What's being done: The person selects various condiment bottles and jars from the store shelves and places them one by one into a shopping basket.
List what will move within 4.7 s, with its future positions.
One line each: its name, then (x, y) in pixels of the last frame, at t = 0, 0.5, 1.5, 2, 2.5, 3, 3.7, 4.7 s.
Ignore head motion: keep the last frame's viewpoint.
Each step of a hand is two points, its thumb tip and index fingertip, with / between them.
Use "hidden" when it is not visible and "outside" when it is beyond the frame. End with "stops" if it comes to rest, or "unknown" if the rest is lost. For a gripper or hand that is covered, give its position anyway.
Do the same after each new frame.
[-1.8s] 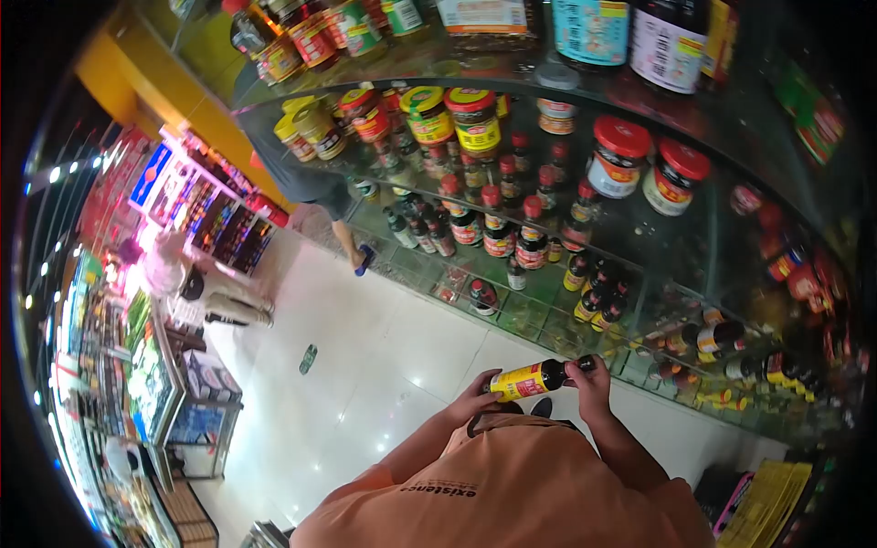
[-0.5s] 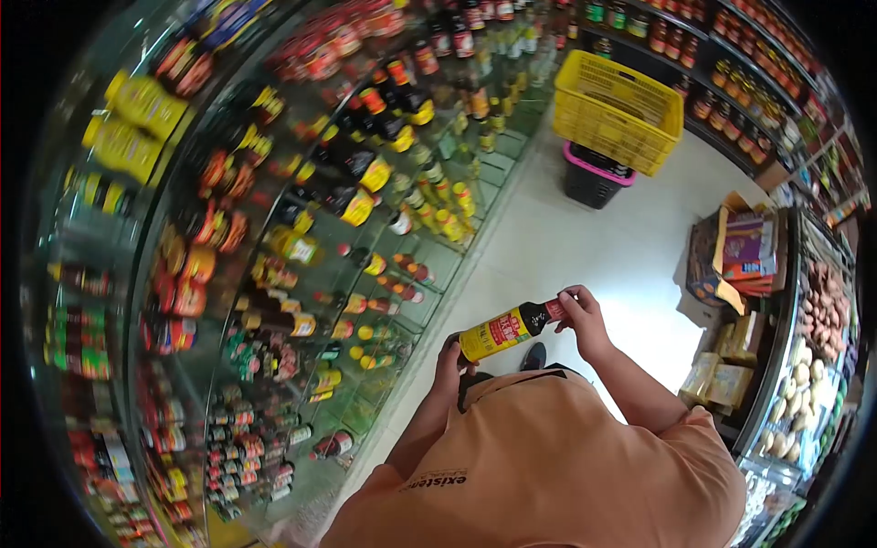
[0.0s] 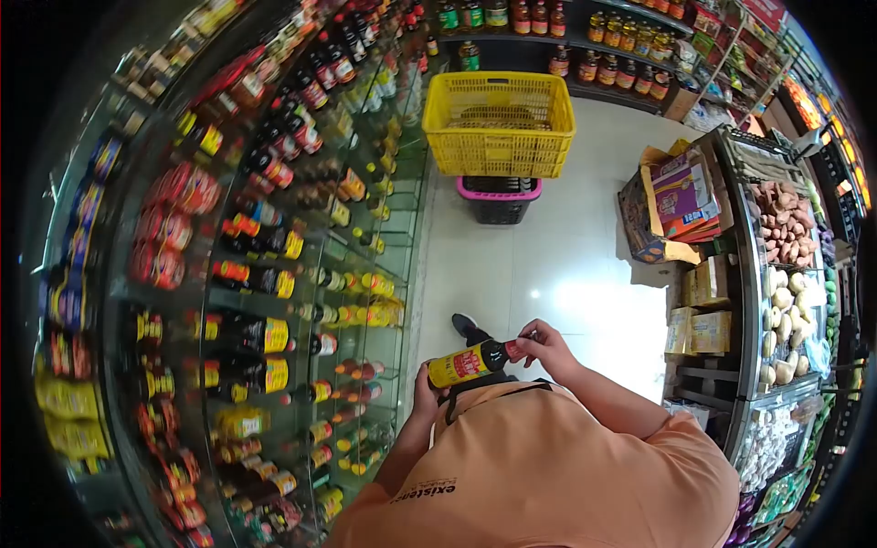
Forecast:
dark sauce bottle with yellow label: (474, 362) (419, 236) (480, 104) (479, 127) (478, 129) hidden hidden hidden
left hand: (424, 365)/(440, 363) (377, 254)/(396, 257) (450, 292)/(446, 289) (473, 295)/(463, 294) (468, 276)/(468, 283) (485, 333)/(489, 335) (555, 404)/(557, 400) (512, 462)/(514, 457)
right hand: (521, 339)/(523, 336) (454, 208)/(457, 205) (479, 104)/(485, 101) (480, 127)/(481, 122) (474, 125)/(480, 126) (467, 148)/(467, 147) (442, 284)/(444, 281) (387, 392)/(387, 388)

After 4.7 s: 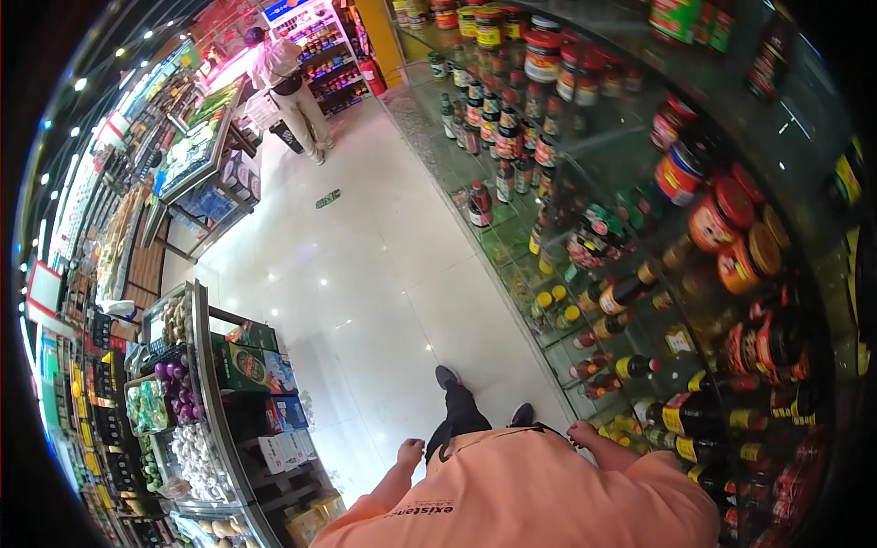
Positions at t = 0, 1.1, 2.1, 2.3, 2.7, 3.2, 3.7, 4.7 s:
dark bottle with white label: (522, 175) (522, 175) (504, 187) (487, 189) (421, 200) (435, 310) (440, 412) (505, 546)
left hand: (422, 442)/(423, 442) (352, 342)/(352, 347) (344, 214)/(345, 218) (352, 198)/(354, 202) (401, 180)/(409, 186) (401, 230)/(403, 233) (468, 320)/(469, 321) (584, 450)/(585, 446)
right hand: (567, 432)/(569, 431) (480, 197)/(492, 187) (496, 164)/(508, 163) (472, 170)/(479, 170) (423, 184)/(428, 190) (425, 314)/(429, 324) (424, 446)/(423, 447) outside

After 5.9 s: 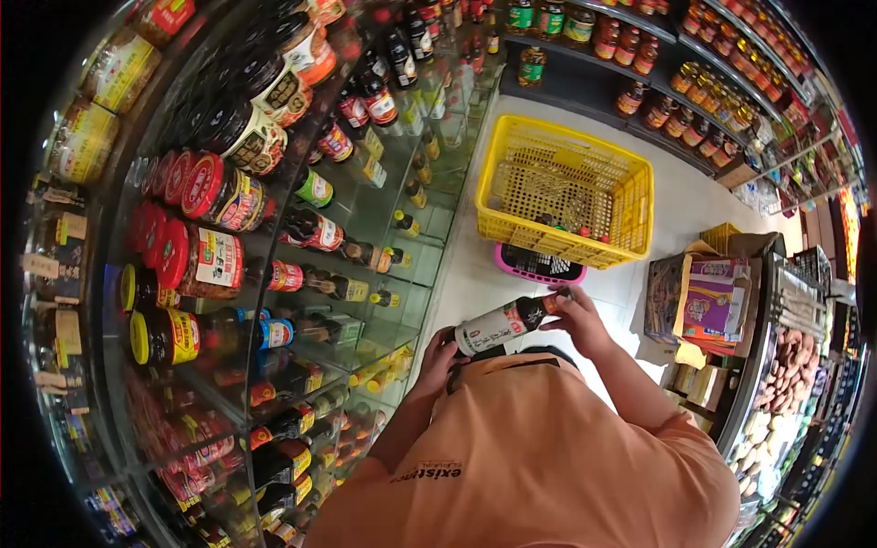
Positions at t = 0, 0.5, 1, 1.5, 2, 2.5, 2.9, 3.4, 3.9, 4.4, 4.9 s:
dark bottle with white label: (504, 323) (534, 189) (519, 194) (521, 216) hidden hidden hidden hidden hidden hidden hidden
dark bottle with pale green label and gold cap: (331, 390) (331, 390) (331, 390) (331, 390) (331, 390) (331, 390) (331, 390) (331, 390) (331, 390) (369, 414) (422, 509)
left hand: (453, 343)/(457, 331) (426, 322)/(432, 319) (523, 420)/(518, 420) unknown
right hand: (561, 299)/(552, 290) (555, 150)/(558, 152) (519, 184)/(528, 179) (522, 213)/(524, 205) (509, 211)/(511, 206) (523, 341)/(521, 334) (461, 403)/(459, 398) (336, 443)/(325, 429) (309, 423)/(301, 412) (360, 444)/(354, 434) (398, 526)/(401, 522)

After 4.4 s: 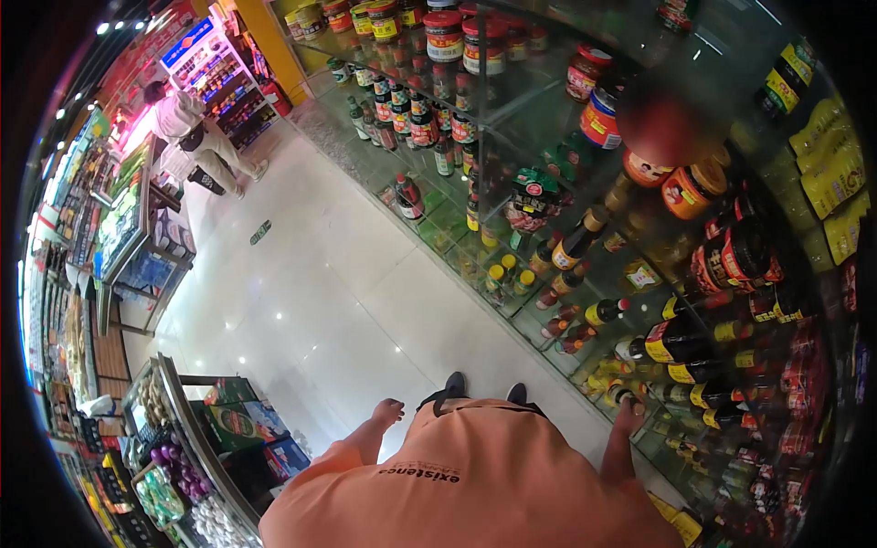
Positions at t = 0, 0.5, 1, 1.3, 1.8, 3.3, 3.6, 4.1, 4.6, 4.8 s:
dark bottle with pale green label and gold cap: (622, 395) (547, 435) (563, 509) outside outside outside outside outside hidden hidden
left hand: (402, 403)/(402, 406) (460, 374)/(458, 372) (555, 490)/(555, 482) (565, 523)/(563, 522) (599, 540)/outside (592, 517)/(584, 509) outside/(574, 542) (529, 540)/(523, 534) (455, 529)/(454, 526) (426, 525)/(426, 522)
right hand: (627, 398)/(636, 396) (586, 444)/(583, 444) (597, 533)/(586, 527) outside outside outside outside outside (588, 528)/(589, 525) (576, 522)/(578, 518)

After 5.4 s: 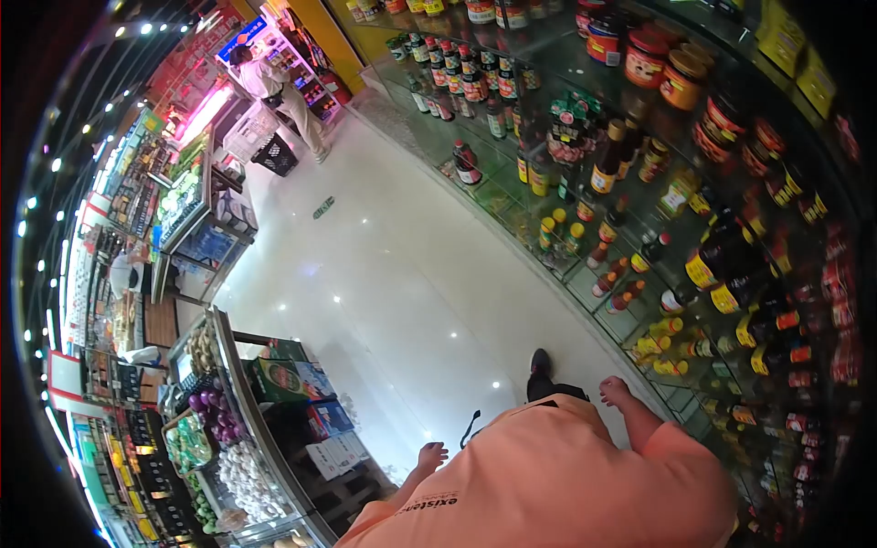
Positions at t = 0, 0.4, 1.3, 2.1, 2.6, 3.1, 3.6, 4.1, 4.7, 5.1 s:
dark bottle with red and white label: (444, 104) (444, 104) (444, 104) (444, 104) (450, 97) (446, 108) (403, 138) (405, 161) (437, 234) (477, 280)
left hand: (443, 442)/(444, 444) (433, 387)/(435, 388) (340, 300)/(345, 303) (342, 242)/(346, 249) (329, 204)/(330, 210) (318, 165)/(321, 169) (362, 118)/(369, 120) (378, 118)/(388, 126) (434, 181)/(428, 197) (495, 230)/(481, 241)
right hand: (601, 387)/(602, 386) (580, 321)/(581, 321) (451, 220)/(455, 222) (420, 103)/(427, 92) (420, 85)/(431, 75) (420, 83)/(428, 81) (399, 104)/(404, 108) (395, 128)/(400, 132) (399, 235)/(403, 240) (449, 296)/(451, 296)

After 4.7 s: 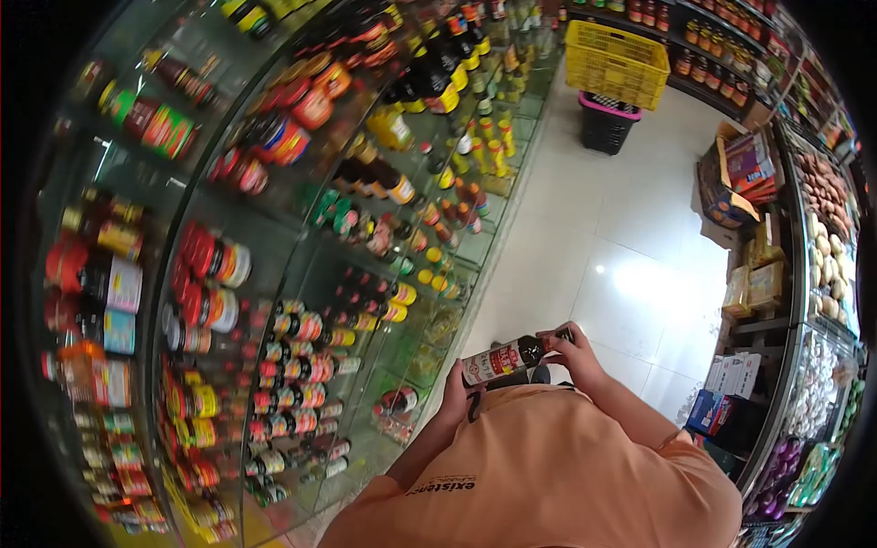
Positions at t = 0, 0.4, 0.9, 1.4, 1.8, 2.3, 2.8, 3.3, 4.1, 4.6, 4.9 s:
dark bottle with red and white label: (508, 358) (537, 285) (553, 206) (593, 153) (618, 131) (603, 84) (631, 22) (631, 58) (632, 68) hidden hidden
left hand: (458, 361)/(479, 366) (492, 263)/(509, 274) (506, 169)/(520, 182) (566, 116)/(574, 126) (593, 93)/(599, 100) (573, 60)/(586, 67) (548, 79)/(549, 83) (611, 128)/(602, 130) (620, 108)/(618, 115) (626, 141)/(627, 146) (644, 177)/(645, 182)
right hand: (554, 338)/(555, 336) (586, 247)/(582, 253) (589, 157)/(591, 163) (636, 102)/(636, 108) (656, 90)/(654, 91) (625, 39)/(624, 40) (627, 3)/(633, 4) (631, 40)/(632, 40) (628, 49)/(630, 51) (600, 60)/(597, 59) (610, 94)/(607, 96)

